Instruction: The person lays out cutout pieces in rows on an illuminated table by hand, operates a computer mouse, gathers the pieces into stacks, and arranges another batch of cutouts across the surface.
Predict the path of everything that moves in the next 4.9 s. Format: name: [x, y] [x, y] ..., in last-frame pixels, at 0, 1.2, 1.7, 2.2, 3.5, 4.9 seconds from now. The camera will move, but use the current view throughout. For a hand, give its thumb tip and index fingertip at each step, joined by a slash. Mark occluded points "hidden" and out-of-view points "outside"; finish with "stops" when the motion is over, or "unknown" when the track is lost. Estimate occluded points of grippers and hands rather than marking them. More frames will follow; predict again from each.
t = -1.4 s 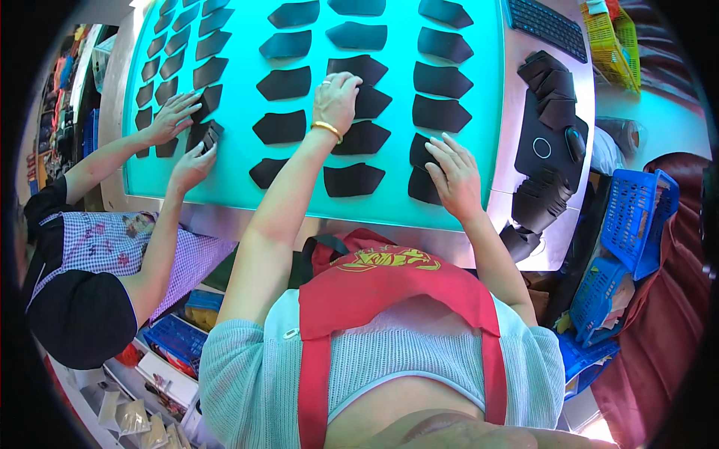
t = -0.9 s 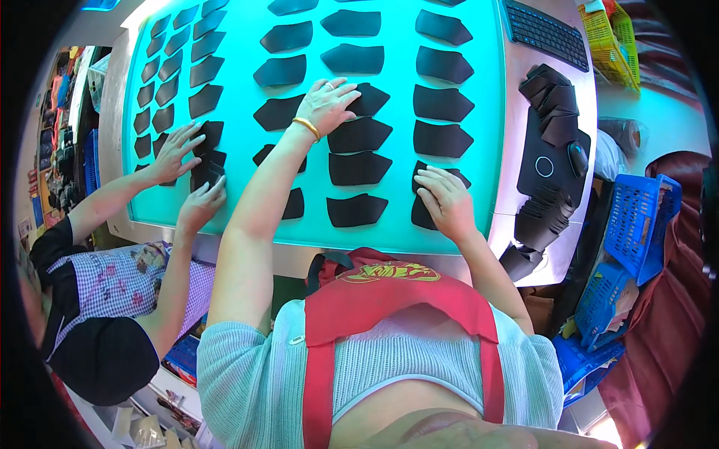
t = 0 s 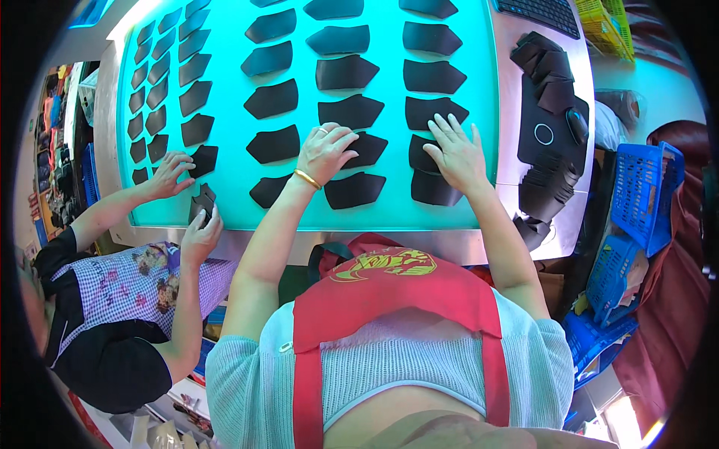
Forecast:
left hand: [355, 153]/[356, 137] [357, 210]/[363, 192] [353, 212]/[361, 200] [290, 194]/[290, 168] [291, 304]/[276, 299] outside
right hand: [427, 147]/[434, 121] [430, 207]/[431, 181] [428, 213]/[426, 190] [408, 220]/[402, 209] outside outside

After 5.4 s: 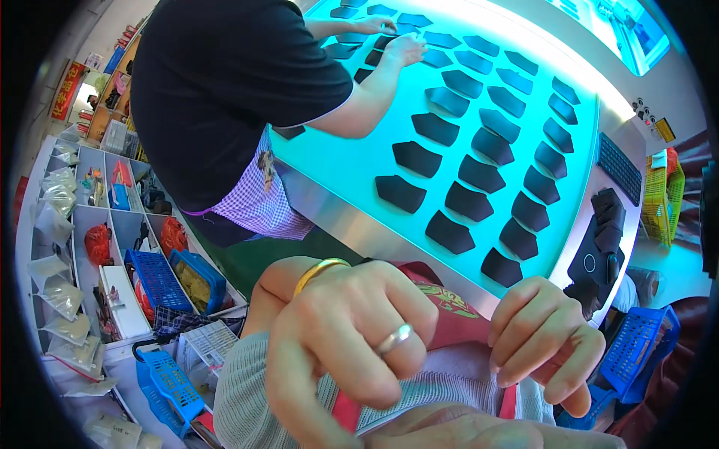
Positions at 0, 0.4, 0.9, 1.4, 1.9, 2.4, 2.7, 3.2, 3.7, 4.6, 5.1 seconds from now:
left hand: [319, 447]/[353, 448] [406, 247]/[400, 245] [397, 249]/[393, 246] [399, 246]/[393, 242] [394, 244]/[389, 240] [392, 244]/[390, 241] [406, 244]/[404, 237] [403, 244]/[401, 243] [404, 236]/[402, 237] [403, 230]/[402, 236] [316, 122]/[314, 121]
right hand: [585, 415]/[548, 397] [492, 257]/[468, 258] [456, 283]/[455, 287] [455, 283]/[456, 284] [453, 281]/[450, 284] [450, 284]/[450, 285] [459, 280]/[459, 284] stops

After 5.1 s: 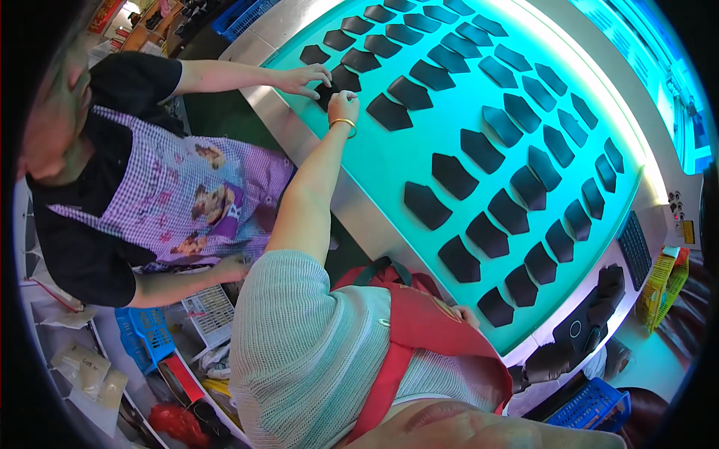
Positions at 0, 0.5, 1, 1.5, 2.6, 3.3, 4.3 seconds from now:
black pointed cutout piece: [327, 95] [480, 82] [480, 82] [480, 82] [480, 87] [468, 93] [468, 93]
left hand: [356, 99]/[354, 96] [373, 97]/[363, 88] [380, 110]/[376, 101] [425, 133]/[424, 130] [470, 98]/[467, 85] [463, 154]/[461, 141] [434, 262]/[421, 248]

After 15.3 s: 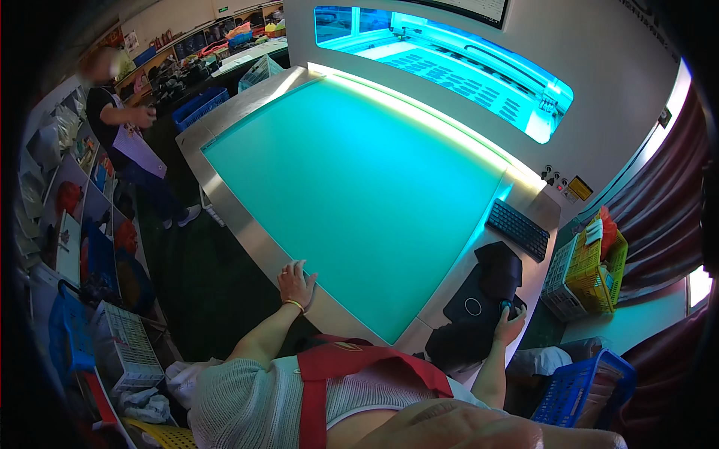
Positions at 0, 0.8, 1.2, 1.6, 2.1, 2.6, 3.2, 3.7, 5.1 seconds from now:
left hand: [314, 275]/[302, 261] [314, 274]/[302, 260] [315, 276]/[302, 261] [315, 275]/[302, 261] [315, 276]/[302, 261] [315, 276]/[302, 262] [314, 276]/[302, 261] [313, 267]/[300, 252] [406, 376]/[432, 342]

